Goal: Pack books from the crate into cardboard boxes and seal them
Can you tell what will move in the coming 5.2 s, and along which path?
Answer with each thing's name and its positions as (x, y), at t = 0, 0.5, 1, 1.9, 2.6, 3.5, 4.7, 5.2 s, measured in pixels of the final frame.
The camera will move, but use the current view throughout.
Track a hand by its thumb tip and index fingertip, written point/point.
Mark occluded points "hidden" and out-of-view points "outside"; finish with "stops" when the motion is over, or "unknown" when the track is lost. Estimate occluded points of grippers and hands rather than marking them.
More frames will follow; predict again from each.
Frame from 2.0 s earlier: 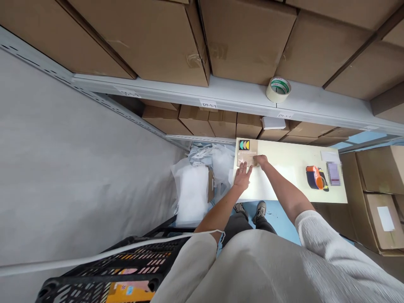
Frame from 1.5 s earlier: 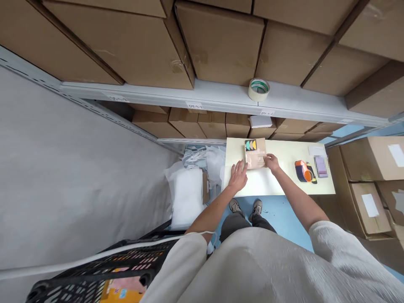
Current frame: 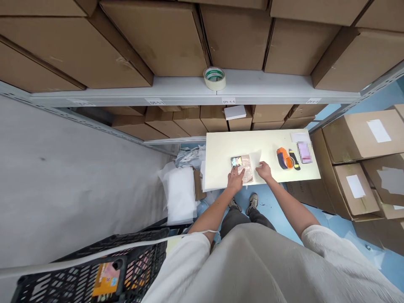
small tan book with colorful pattern: (242, 168) (241, 167) (241, 168) (223, 166) (219, 172) (220, 172) (246, 158) (247, 159)
white foam wrapping sheet: (255, 164) (244, 169) (244, 168) (225, 168) (219, 172) (220, 172) (246, 158) (247, 159)
left hand: (240, 181)/(243, 169) (236, 177)/(240, 169) (238, 179)/(240, 169) (225, 174)/(224, 171) (214, 176)/(212, 173) (213, 179)/(214, 173) (246, 167)/(249, 160) (261, 166)/(265, 160)
right hand: (257, 169)/(258, 165) (242, 174)/(240, 171) (248, 168)/(249, 166) (228, 165)/(227, 168) (216, 171)/(217, 171) (228, 173)/(227, 170) (254, 162)/(253, 158) (294, 162)/(291, 158)

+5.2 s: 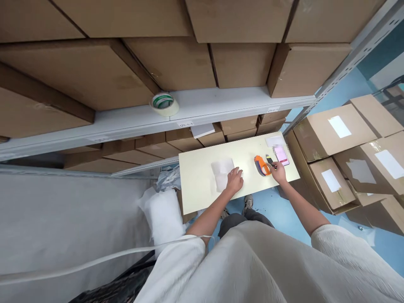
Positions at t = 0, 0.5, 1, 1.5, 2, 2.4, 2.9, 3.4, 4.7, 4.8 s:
black and yellow utility knife: (271, 163) (271, 164) (274, 153) (230, 173) (216, 179) (212, 177) (211, 180) (216, 198) (240, 98) (240, 97)
left hand: (240, 179)/(244, 171) (254, 178)/(258, 172) (248, 178)/(251, 170) (220, 188)/(223, 180) (208, 196)/(211, 187) (203, 199)/(206, 189) (203, 200)/(206, 190) (202, 201)/(205, 191) (227, 181)/(229, 174) (227, 180)/(229, 174)
right hand: (272, 168)/(270, 164) (274, 172)/(273, 167) (275, 163)/(273, 156) (234, 178)/(232, 178) (218, 182)/(220, 180) (213, 181)/(216, 178) (212, 184)/(216, 181) (219, 202)/(221, 199) (246, 103)/(245, 98) (245, 101)/(243, 97)

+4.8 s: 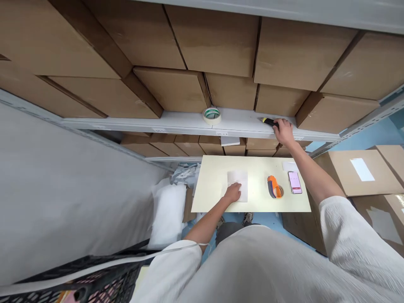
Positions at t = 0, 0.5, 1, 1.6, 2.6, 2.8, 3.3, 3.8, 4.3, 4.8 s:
small tan book with colorful pattern: (237, 185) (238, 185) (238, 186) (238, 186) (212, 169) (212, 169) (211, 169) (214, 170) stops
white foam wrapping sheet: (237, 185) (238, 185) (239, 186) (238, 186) (212, 169) stops
left hand: (238, 192)/(241, 187) (239, 194)/(242, 188) (237, 196)/(243, 190) (226, 190)/(226, 184) (205, 175)/(205, 166) (206, 176)/(207, 168) (205, 179)/(206, 171) (208, 185)/(210, 176) (194, 221)/(190, 208) outside
right hand: (274, 127)/(273, 123) (253, 160)/(251, 157) (245, 187)/(248, 185) (245, 188)/(247, 187) (221, 171)/(222, 170) (222, 171)/(223, 170) (224, 170)/(225, 169) (227, 177)/(227, 174) (204, 200)/(202, 199) outside

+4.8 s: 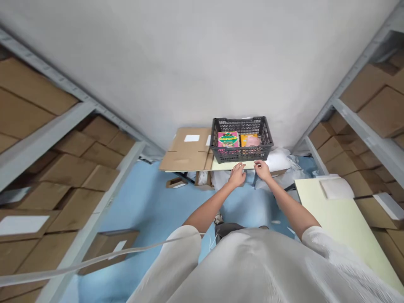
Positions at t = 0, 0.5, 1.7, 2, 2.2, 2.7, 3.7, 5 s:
cardboard box with white labels: (188, 149) (188, 149) (185, 149) (185, 149) (183, 149) (176, 146) (209, 142) (335, 214)
left hand: (243, 173)/(246, 165) (190, 176)/(194, 170) (182, 172)/(189, 167) (183, 173)/(189, 167) (180, 174)/(186, 166) (172, 168)/(181, 160) (203, 178)/(214, 169) (299, 202)/(301, 194)
right hand: (254, 165)/(253, 164) (205, 172)/(204, 171) (196, 174)/(201, 168) (198, 173)/(204, 170) (195, 173)/(201, 172) (187, 158)/(194, 157) (227, 175)/(232, 166) (305, 235)/(313, 243)

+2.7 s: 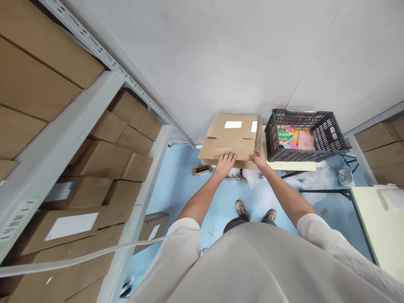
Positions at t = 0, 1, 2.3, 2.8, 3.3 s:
cardboard box with white labels: (231, 137) (297, 143) outside (396, 215) (395, 213)
left hand: (232, 163)/(238, 154) (291, 185)/(304, 176) (375, 213)/(376, 205) (368, 200)/(366, 190) (364, 186)/(364, 179)
right hand: (248, 153)/(251, 151) (326, 186)/(322, 174) (393, 250)/(395, 256) (389, 243)/(386, 246) outside

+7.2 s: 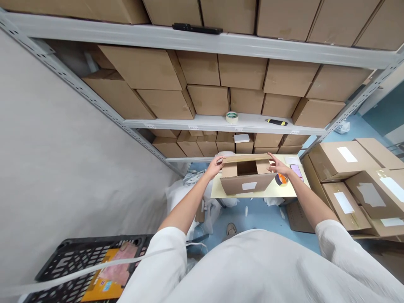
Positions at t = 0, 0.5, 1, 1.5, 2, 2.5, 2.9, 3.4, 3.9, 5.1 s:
orange and blue tape dispenser: (282, 178) (282, 178) (282, 178) (282, 178) (282, 178) (279, 173) (281, 164) (261, 154) (263, 155) (250, 160)
left hand: (226, 163)/(227, 157) (223, 158)/(229, 159) (232, 168)/(229, 158) (234, 169)/(231, 158) (257, 181)/(256, 166) (253, 176)/(254, 165) (253, 175)/(255, 165) (253, 174)/(256, 165) (248, 158)/(249, 157) (232, 161)/(224, 158)
right hand: (268, 169)/(267, 154) (271, 170)/(265, 162) (264, 167)/(263, 159) (266, 167)/(265, 157) (274, 164)/(272, 162) (277, 180)/(279, 179) (284, 167)/(283, 169) (268, 153)/(264, 154) (268, 165)/(265, 158) (259, 166)/(256, 160)

